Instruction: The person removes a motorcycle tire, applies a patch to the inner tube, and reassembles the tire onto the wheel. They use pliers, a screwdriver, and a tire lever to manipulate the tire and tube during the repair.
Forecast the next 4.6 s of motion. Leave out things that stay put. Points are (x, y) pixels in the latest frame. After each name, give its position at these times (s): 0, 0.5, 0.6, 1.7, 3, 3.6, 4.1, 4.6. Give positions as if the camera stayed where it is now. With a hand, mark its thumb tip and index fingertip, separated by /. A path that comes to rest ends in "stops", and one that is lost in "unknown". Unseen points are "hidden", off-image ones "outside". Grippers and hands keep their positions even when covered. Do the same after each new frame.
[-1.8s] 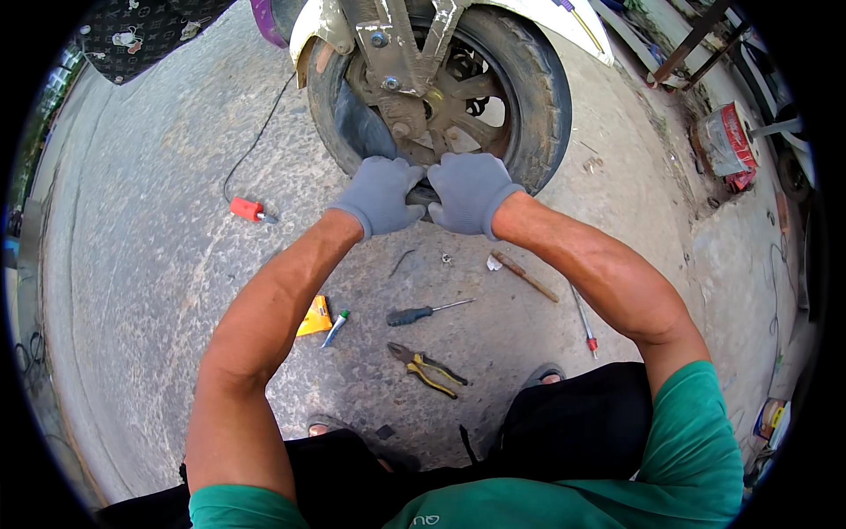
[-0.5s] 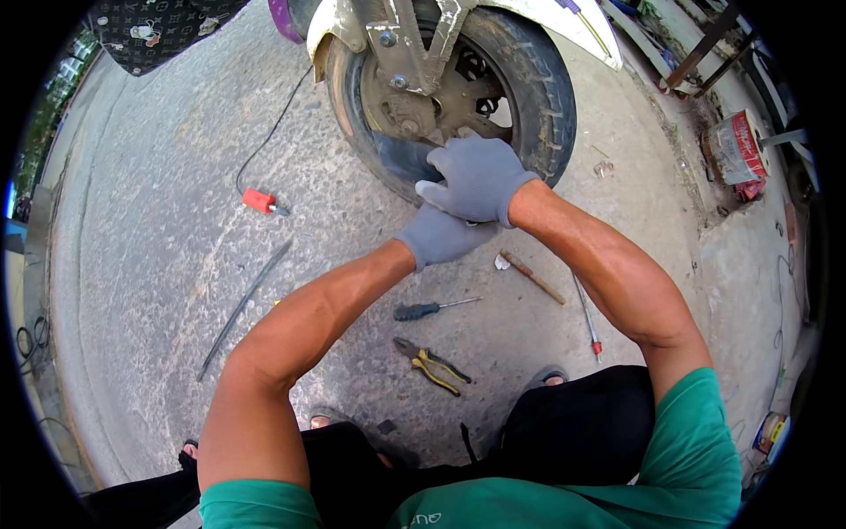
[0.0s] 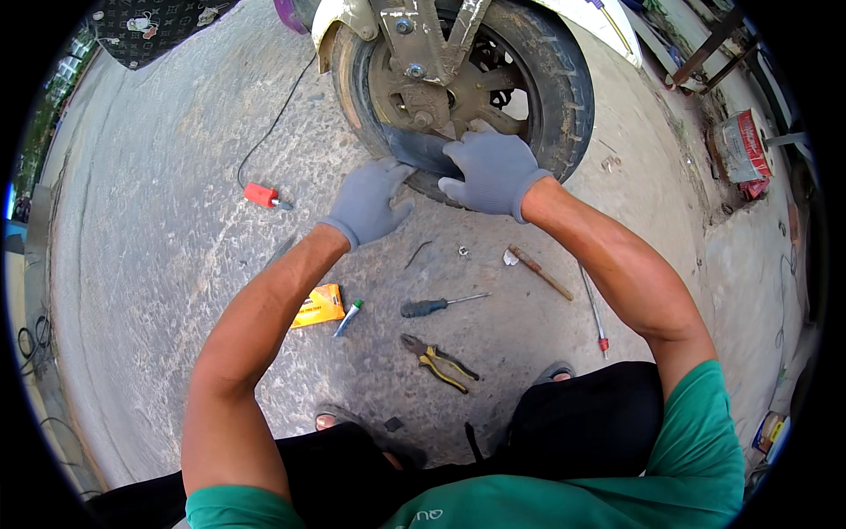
dark rubber inner tube: (418, 149) (427, 147) (428, 147) (434, 158) (434, 160) (440, 165) (444, 182) hidden
left hand: (409, 205)/(413, 171) (414, 186)/(413, 166) (417, 183)/(413, 165) (433, 218)/(438, 175) (433, 205)/(440, 176) (420, 192)/(421, 161) (436, 207)/(428, 180) (440, 192)/(437, 172)
right hand: (447, 182)/(462, 161) (452, 192)/(460, 166) (452, 192)/(460, 167) (468, 205)/(479, 185) (463, 195)/(469, 178) (470, 203)/(483, 189) (468, 199)/(481, 188) (465, 192)/(471, 182)

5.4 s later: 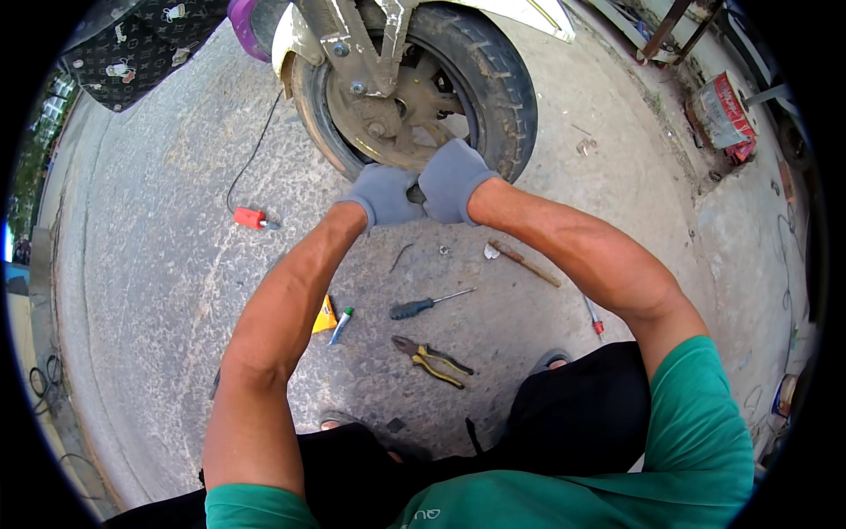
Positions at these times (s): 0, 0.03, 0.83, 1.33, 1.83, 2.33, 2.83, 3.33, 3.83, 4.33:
left hand: (423, 209)/(421, 184) (421, 209)/(421, 184) (398, 177)/(403, 169) (456, 180)/(449, 175) (475, 138)/(474, 135) (477, 190)/(459, 170) (464, 191)/(468, 182) (397, 202)/(393, 176) (400, 200)/(390, 178) (401, 200)/(392, 183)
right hand: (429, 199)/(444, 190) (430, 199)/(445, 190) (438, 162)/(432, 142) (543, 77)/(505, 73) (542, 84)/(499, 82) (516, 150)/(500, 126) (487, 108)/(496, 62) (479, 271)/(479, 239) (473, 182)/(471, 168) (479, 182)/(473, 171)

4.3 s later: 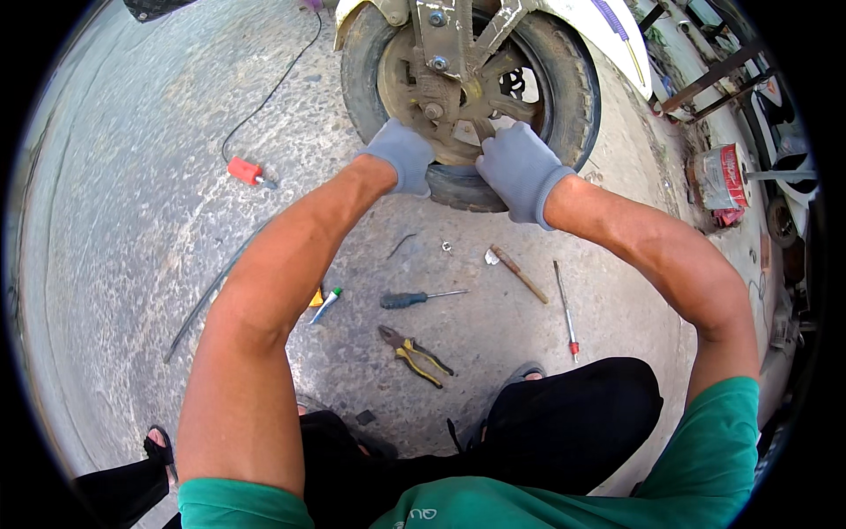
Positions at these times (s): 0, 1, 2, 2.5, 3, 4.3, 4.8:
metal tire lever with red handle: (566, 309) (566, 309) (561, 306) (564, 308) (496, 294) (294, 160) (416, 201)
left hand: (420, 187)/(414, 168) (470, 184)/(472, 176) (340, 246)/(339, 242) (354, 258)/(353, 252) (482, 298)/(469, 299) (391, 163)/(374, 161) (413, 209)/(406, 221)
right hand: (510, 189)/(506, 177) (498, 209)/(490, 174) (566, 318)/(575, 308) (566, 327)/(573, 324) (521, 329)/(519, 321) (503, 207)/(521, 173) (506, 205)/(524, 170)

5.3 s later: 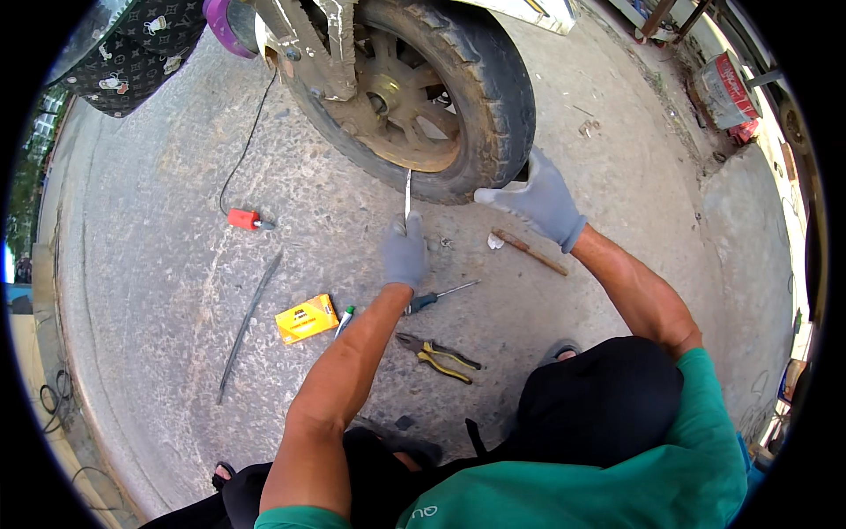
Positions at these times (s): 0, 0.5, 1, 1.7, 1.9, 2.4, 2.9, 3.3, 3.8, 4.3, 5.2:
motorcycle wheel with black tire: (410, 98) (413, 91) (419, 101) (420, 96) (420, 94) (422, 99) (421, 111) (418, 111) (419, 107) (421, 117) (425, 115)
metal tire lever with red handle: (407, 212) (413, 208) (467, 213) (469, 194) (460, 194) (449, 201) (417, 222) (445, 236) (351, 217) (357, 168) (358, 176)
left hand: (415, 213)/(419, 231) (418, 213)/(414, 228) (479, 211)/(490, 228) (479, 191)/(491, 204) (467, 194)/(480, 205) (457, 201)/(471, 215) (416, 224)/(427, 252) (446, 244)/(462, 252) (350, 228)/(340, 222) (345, 176)/(330, 180) (351, 185)/(337, 187)
right hand: (479, 194)/(497, 146) (481, 166)/(503, 122) (448, 72)/(458, 25) (488, 146)/(521, 90) (486, 151)/(520, 94) (481, 164)/(512, 96) (462, 183)/(507, 105) (464, 179)/(505, 103) stops

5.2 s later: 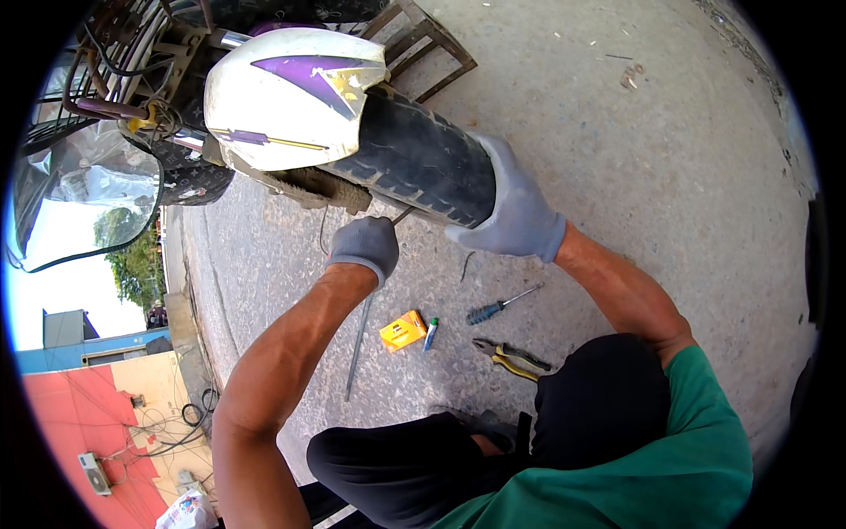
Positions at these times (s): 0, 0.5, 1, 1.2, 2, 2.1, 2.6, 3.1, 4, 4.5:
motorcycle wheel with black tire: (415, 161) (407, 168) (404, 173) (403, 177) (415, 155) (417, 156) (384, 197) (397, 171) (385, 171) (389, 172)
metal tire lever with red handle: (394, 222) (403, 241) (421, 237) (423, 238) (449, 238) (449, 238) (463, 266) (469, 261) (443, 243) (420, 232)
left hand: (387, 234)/(381, 236) (404, 252)/(400, 251) (421, 247)/(418, 245) (425, 247)/(423, 244) (455, 244)/(464, 243) (454, 245)/(463, 244) (465, 272)/(480, 271) (469, 271)/(485, 272) (437, 256)/(446, 264) (414, 236)/(412, 255)
right hand: (452, 220)/(463, 138) (449, 232)/(459, 139) (453, 228)/(469, 138) (455, 228)/(468, 138) (503, 196)/(486, 131) (508, 194)/(486, 140) (373, 153)/(405, 138) (480, 222)/(483, 128) (440, 202)/(463, 87) (451, 217)/(467, 115)

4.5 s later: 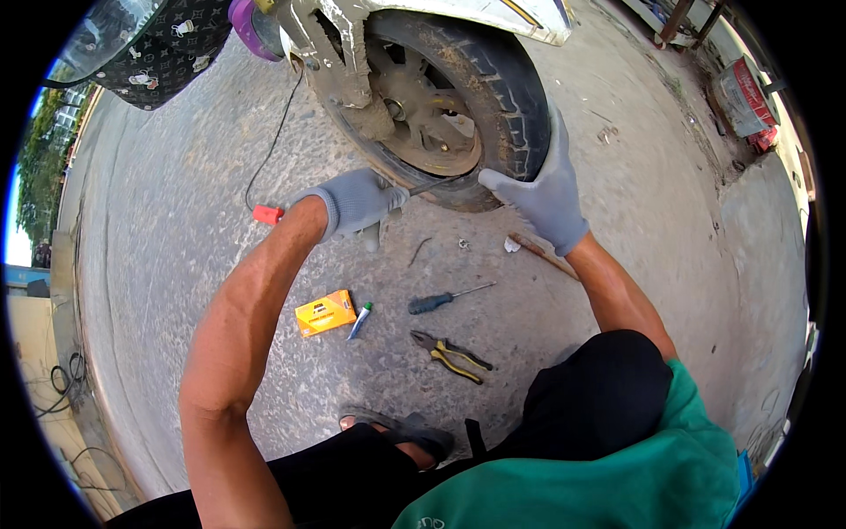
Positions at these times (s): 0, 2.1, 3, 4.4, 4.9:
motorcycle wheel with black tire: (436, 111) (452, 104) (467, 97) (472, 104) (460, 101)
metal tire lever with red handle: (412, 192) (489, 199) (404, 202) (366, 133) (356, 154)
left hand: (409, 192)/(389, 216) (488, 198)/(520, 221) (396, 209)/(388, 206) (445, 148)/(452, 126) (420, 160)/(423, 141)
right hand: (484, 175)/(535, 96) (499, 142)/(534, 75) (487, 147)/(530, 78) (473, 162)/(525, 86) (462, 163)/(512, 86)

